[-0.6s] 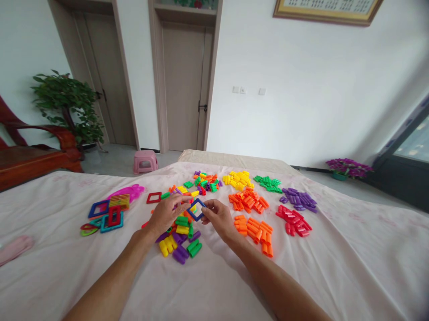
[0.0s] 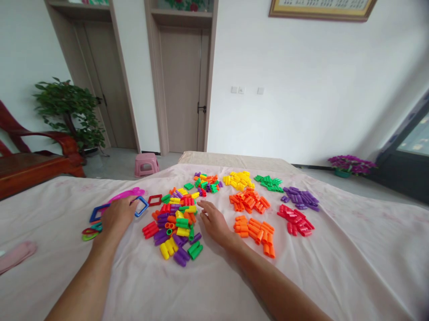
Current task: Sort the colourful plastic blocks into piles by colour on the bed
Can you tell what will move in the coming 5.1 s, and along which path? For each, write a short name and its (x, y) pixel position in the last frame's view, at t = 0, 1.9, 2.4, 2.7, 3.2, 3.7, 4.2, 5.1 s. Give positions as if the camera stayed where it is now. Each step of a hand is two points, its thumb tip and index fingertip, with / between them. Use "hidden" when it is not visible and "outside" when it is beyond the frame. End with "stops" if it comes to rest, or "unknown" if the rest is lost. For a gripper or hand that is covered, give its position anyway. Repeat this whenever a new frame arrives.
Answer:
blue square magnetic tile: (139, 207) (129, 208) stops
orange tube block: (190, 218) (190, 218) (190, 218) (191, 215) (216, 201) (252, 195) hidden hidden
left hand: (138, 198)/(138, 198) (150, 204)/(155, 202) stops

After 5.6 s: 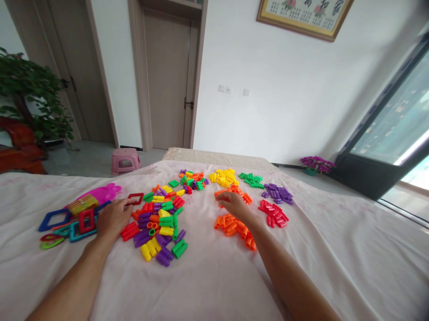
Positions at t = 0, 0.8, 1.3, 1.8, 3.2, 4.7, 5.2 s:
yellow tube block: (165, 214) (193, 195) (207, 185) (214, 178) hidden hidden hidden
green tube block: hidden hidden (170, 227) (170, 227) (170, 227) (192, 206) (226, 187)
right hand: (221, 202)/(214, 200) (177, 224)/(166, 216) (206, 185)/(206, 187) (213, 184)/(209, 179) (251, 177)/(252, 177) (192, 213)/(189, 206) (225, 191)/(225, 185)

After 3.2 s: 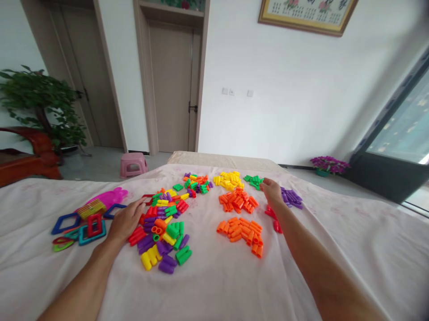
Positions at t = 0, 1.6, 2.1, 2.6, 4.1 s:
green tube block: (173, 231) (196, 210) (231, 191) (255, 182) hidden
green double tube block: (183, 256) (183, 256) (183, 256) (183, 256) (258, 186)
right hand: (257, 180)/(257, 180) (196, 216)/(192, 210) (229, 194)/(230, 188) (256, 185)/(255, 180) (254, 192)/(254, 187)

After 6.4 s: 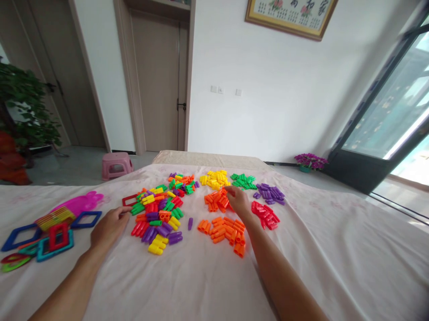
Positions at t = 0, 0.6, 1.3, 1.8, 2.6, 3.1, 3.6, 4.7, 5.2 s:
purple single tube block: (190, 224) (189, 227) (248, 189) hidden hidden hidden hidden hidden hidden
purple double tube block: (175, 237) (175, 237) (175, 237) (175, 237) (174, 239) (231, 191) (269, 195) hidden hidden
purple tube block: (164, 230) (164, 230) (164, 230) (164, 230) (164, 230) (164, 230) (164, 230) (159, 230) (219, 184)
right hand: (229, 195)/(223, 188) (191, 230)/(186, 229) (246, 189)/(243, 188) (256, 190)/(252, 183) (172, 244)/(176, 236) (232, 193)/(232, 192) (265, 193)/(266, 189) (162, 234)/(156, 229) (220, 184)/(219, 181)

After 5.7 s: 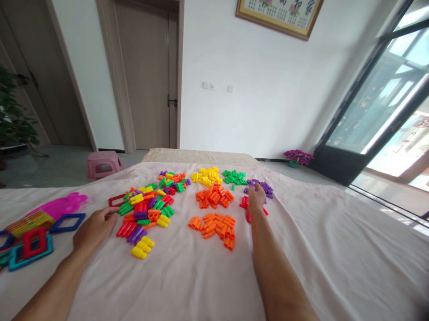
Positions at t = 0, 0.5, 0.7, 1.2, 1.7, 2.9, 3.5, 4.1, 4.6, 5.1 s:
yellow tube block: (163, 221) (163, 221) (163, 221) (163, 221) (189, 200) hidden hidden hidden hidden hidden
yellow triple tube block: (143, 247) (143, 247) (143, 247) (143, 247) (143, 247) (143, 247) (144, 254) (208, 181) hidden hidden
right hand: (250, 187)/(254, 181) (197, 198)/(190, 194) (171, 217)/(169, 212) (165, 225)/(164, 221) (192, 200)/(191, 200) (149, 244)/(151, 240) (141, 257)/(144, 247) (206, 187)/(206, 180) (171, 220)/(161, 208) (165, 225)/(162, 218)

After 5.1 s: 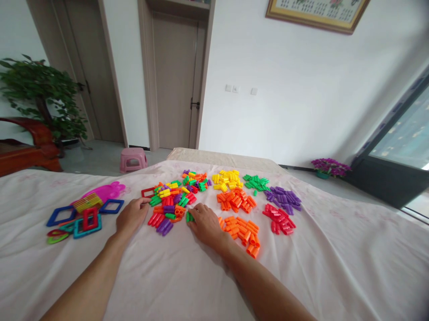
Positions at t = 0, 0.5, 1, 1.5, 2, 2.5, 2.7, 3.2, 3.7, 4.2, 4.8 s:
green tube block: (190, 217) (192, 217) (216, 193) (263, 190) hidden hidden hidden hidden hidden hidden hidden
orange tube block: (180, 211) (180, 211) (180, 211) (180, 211) (180, 211) (180, 216) (181, 218) (183, 223) (191, 216) (190, 227) (208, 215)
right hand: (189, 222)/(187, 215) (196, 224)/(190, 218) (216, 199)/(215, 191) (260, 193)/(261, 186) (247, 192)/(243, 186) (186, 227)/(175, 213) (194, 226)/(183, 224) (185, 231)/(178, 222) (193, 222)/(186, 211) (196, 229)/(185, 222) (208, 223)/(203, 212)

